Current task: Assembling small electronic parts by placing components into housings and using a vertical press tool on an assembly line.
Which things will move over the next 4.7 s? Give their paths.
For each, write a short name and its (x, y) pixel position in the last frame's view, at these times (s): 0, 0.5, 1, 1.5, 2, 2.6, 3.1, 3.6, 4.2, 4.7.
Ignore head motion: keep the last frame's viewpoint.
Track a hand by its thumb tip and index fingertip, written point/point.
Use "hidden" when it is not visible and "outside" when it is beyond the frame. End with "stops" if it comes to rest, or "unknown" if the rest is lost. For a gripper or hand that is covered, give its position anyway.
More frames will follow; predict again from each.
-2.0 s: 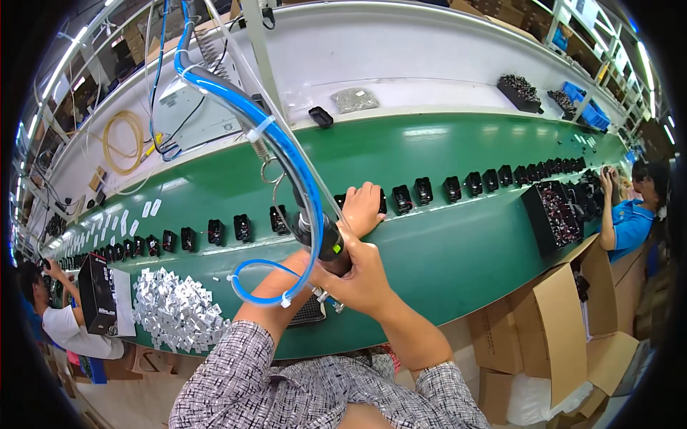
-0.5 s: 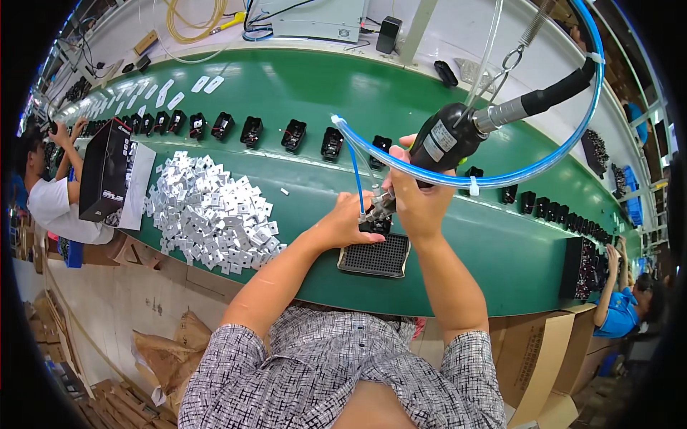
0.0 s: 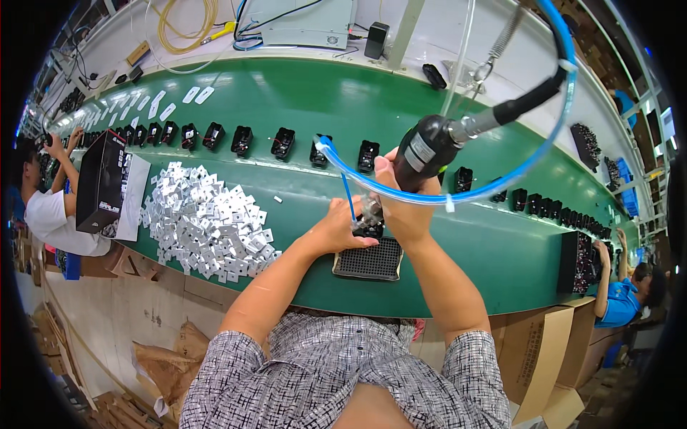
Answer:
black pneumatic screwdriver with blue hose: (424, 153) (443, 152) (442, 155) (454, 175) (486, 206) (507, 205) (435, 130) (423, 147) (460, 132) (439, 153)
black plastic housing: hidden hidden hidden hidden (469, 181) (475, 193) (365, 224) stops
left hand: (374, 245)/(375, 205) (373, 242)/(377, 205) (372, 243)/(375, 206) (407, 215)/(407, 179) (464, 194)/(475, 169) (470, 213)/(476, 186) (370, 241)/(368, 201) (372, 244)/(371, 204) stops
right hand: (380, 166)/(390, 150) (394, 165)/(403, 154) (390, 169)/(398, 159) (417, 197)/(428, 173) (470, 231)/(486, 207) (488, 226)/(501, 208) (395, 156)/(404, 134) (375, 167)/(382, 150) (404, 151)/(408, 137) (390, 168)/(398, 157)

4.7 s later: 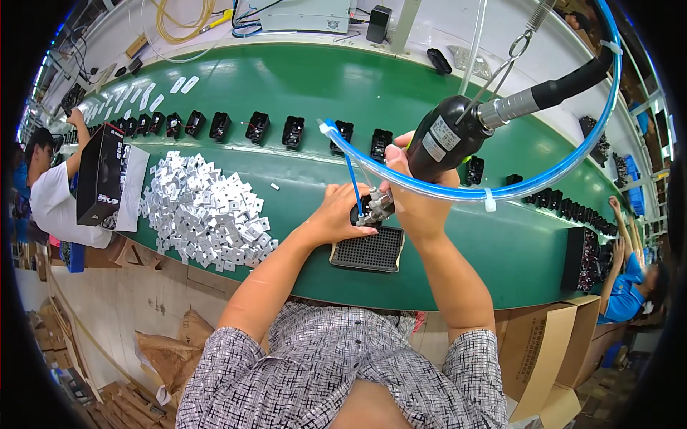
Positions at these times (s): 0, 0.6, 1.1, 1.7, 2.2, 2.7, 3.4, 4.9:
black pneumatic screwdriver with blue hose: (442, 139) (491, 115) (502, 204) (529, 203) (455, 122) (432, 140) (475, 109) (504, 205)
black plastic housing: hidden hidden (481, 174) (504, 186) (362, 212) (365, 215) (363, 213) (467, 165)
left hand: (371, 234)/(372, 196) (401, 224)/(406, 183) (477, 187)/(486, 163) (498, 193)/(508, 168) (365, 229)/(368, 189) (368, 235)/(371, 188) (368, 235)/(369, 197) (488, 186)/(499, 164)
right hand: (388, 154)/(397, 143) (434, 159)/(444, 129) (475, 222)/(495, 194) (495, 219)/(516, 195) (397, 153)/(409, 128) (380, 155)/(391, 137) (401, 137)/(409, 120) (472, 223)/(486, 200)

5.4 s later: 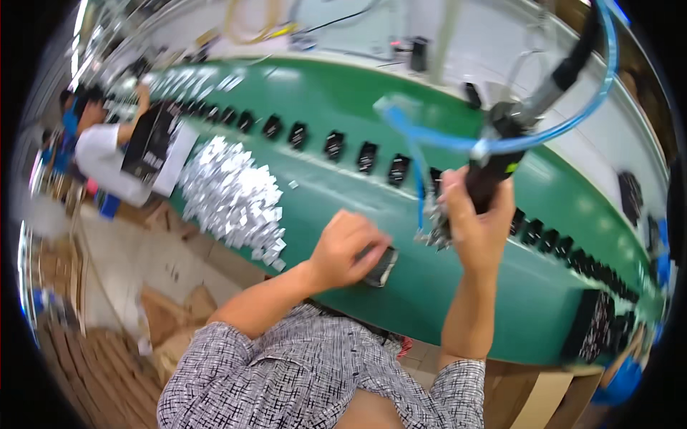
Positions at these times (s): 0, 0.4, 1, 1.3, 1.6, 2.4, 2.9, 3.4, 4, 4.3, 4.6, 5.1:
black pneumatic screwdriver with blue hose: (494, 159) (195, 86) stops
small silver metal plate: hidden hidden (193, 205) (198, 199) (197, 180) (191, 124) (178, 124) (162, 124) stops
small silver metal plate: hidden hidden hidden hidden hidden hidden hidden (186, 148) (214, 152) (210, 153) (224, 122) (211, 121)
left hand: (385, 252)/(390, 242) (157, 362)/(191, 388) (256, 299)/(259, 296) (267, 271)/(256, 258) (281, 247)/(267, 234) (275, 241)/(286, 224) unknown
right hand: (446, 180)/(462, 159) (355, 135)/(370, 117) (296, 222)/(288, 209) (296, 223)/(292, 214) (296, 205)/(290, 199) (251, 119)/(253, 117) (238, 133)/(238, 133) (238, 150)/(233, 148) (278, 155)/(275, 151) (273, 156)/(270, 152) (276, 123)/(278, 124) (261, 123)/(262, 123)

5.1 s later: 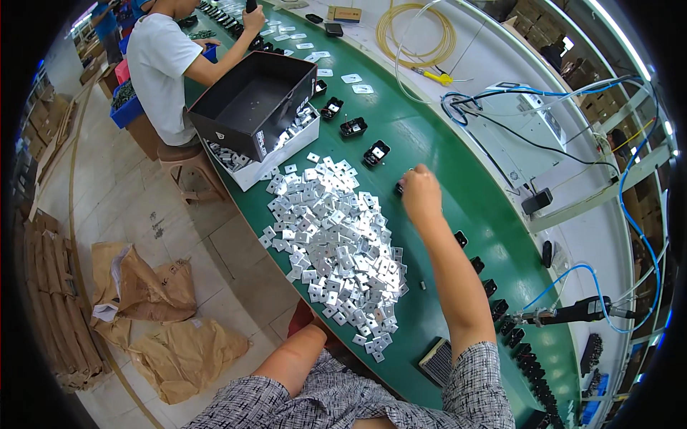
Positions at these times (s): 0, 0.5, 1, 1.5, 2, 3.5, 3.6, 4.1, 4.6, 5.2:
small silver metal plate: hidden (372, 196) (375, 190) (428, 205) hidden (430, 196) stops
small silver metal plate: hidden hidden hidden hidden hidden (467, 231) (461, 234) (452, 224) stops
small silver metal plate: hidden hidden hidden hidden hidden hidden hidden hidden (400, 253) (461, 250)
left hand: (328, 278)/(351, 269) (330, 276)/(354, 266) (337, 275)/(359, 260) (359, 303)/(366, 280) (329, 287)/(349, 271) (358, 300)/(353, 281) (360, 296)/(353, 280) (324, 272)/(351, 262) (330, 273)/(358, 265) unknown
right hand: (408, 185)/(407, 184) (375, 203)/(375, 200) (379, 197)/(378, 194) (431, 212)/(431, 212) (429, 208)/(429, 209) (453, 239)/(454, 239) (455, 241)/(456, 242) (450, 230)/(449, 231) (402, 260)/(398, 252) (455, 258)/(456, 257)

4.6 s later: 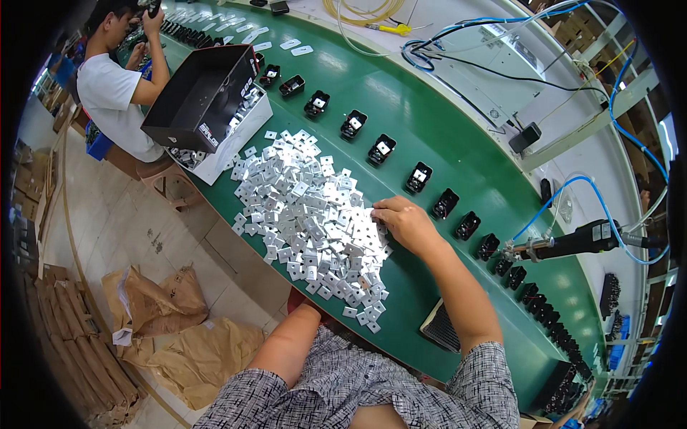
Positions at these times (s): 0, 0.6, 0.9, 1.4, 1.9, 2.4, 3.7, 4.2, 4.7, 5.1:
small silver metal plate: (375, 213) (444, 200) (445, 198) (446, 192) stops
small silver metal plate: hidden hidden hidden hidden (410, 228) (451, 260) (462, 205) stops
small silver metal plate: hidden hidden hidden hidden hidden hidden (384, 210) (398, 213) (477, 234) (474, 231)
right hand: (383, 220)/(378, 213) (440, 210)/(442, 208) (448, 204)/(450, 207) (384, 234)/(382, 225) (403, 238)/(400, 224) (438, 270)/(441, 264) (387, 218)/(385, 211) (403, 224)/(401, 217) (475, 247)/(477, 245) (475, 239)/(476, 238)

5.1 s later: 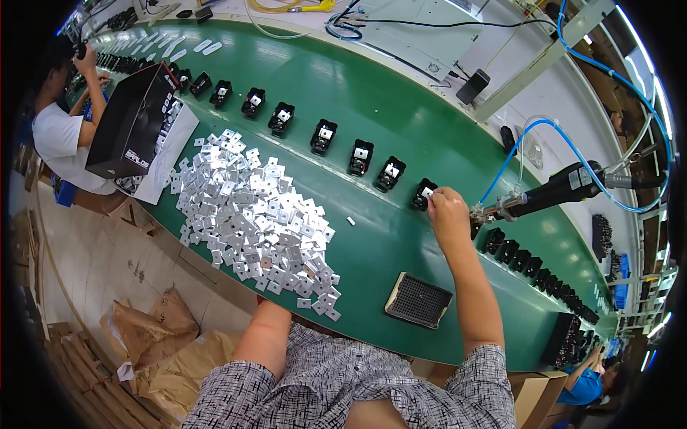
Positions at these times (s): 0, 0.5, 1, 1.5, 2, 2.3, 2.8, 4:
small silver metal plate: (427, 193) (419, 187) (413, 182) stops
small silver metal plate: hidden hidden (316, 230) (394, 238) (421, 211) (438, 205) (453, 204) (433, 193)
left hand: (258, 240)/(285, 219) (255, 246)/(278, 221) (275, 247)/(285, 224) (251, 242)/(279, 214) unknown
right hand: (433, 201)/(434, 201) (431, 197)/(427, 187) (318, 237)/(316, 228) (398, 248)/(399, 244) (427, 221)/(428, 218) (441, 216)/(443, 211) (456, 213)/(458, 207) (434, 202)/(430, 190)

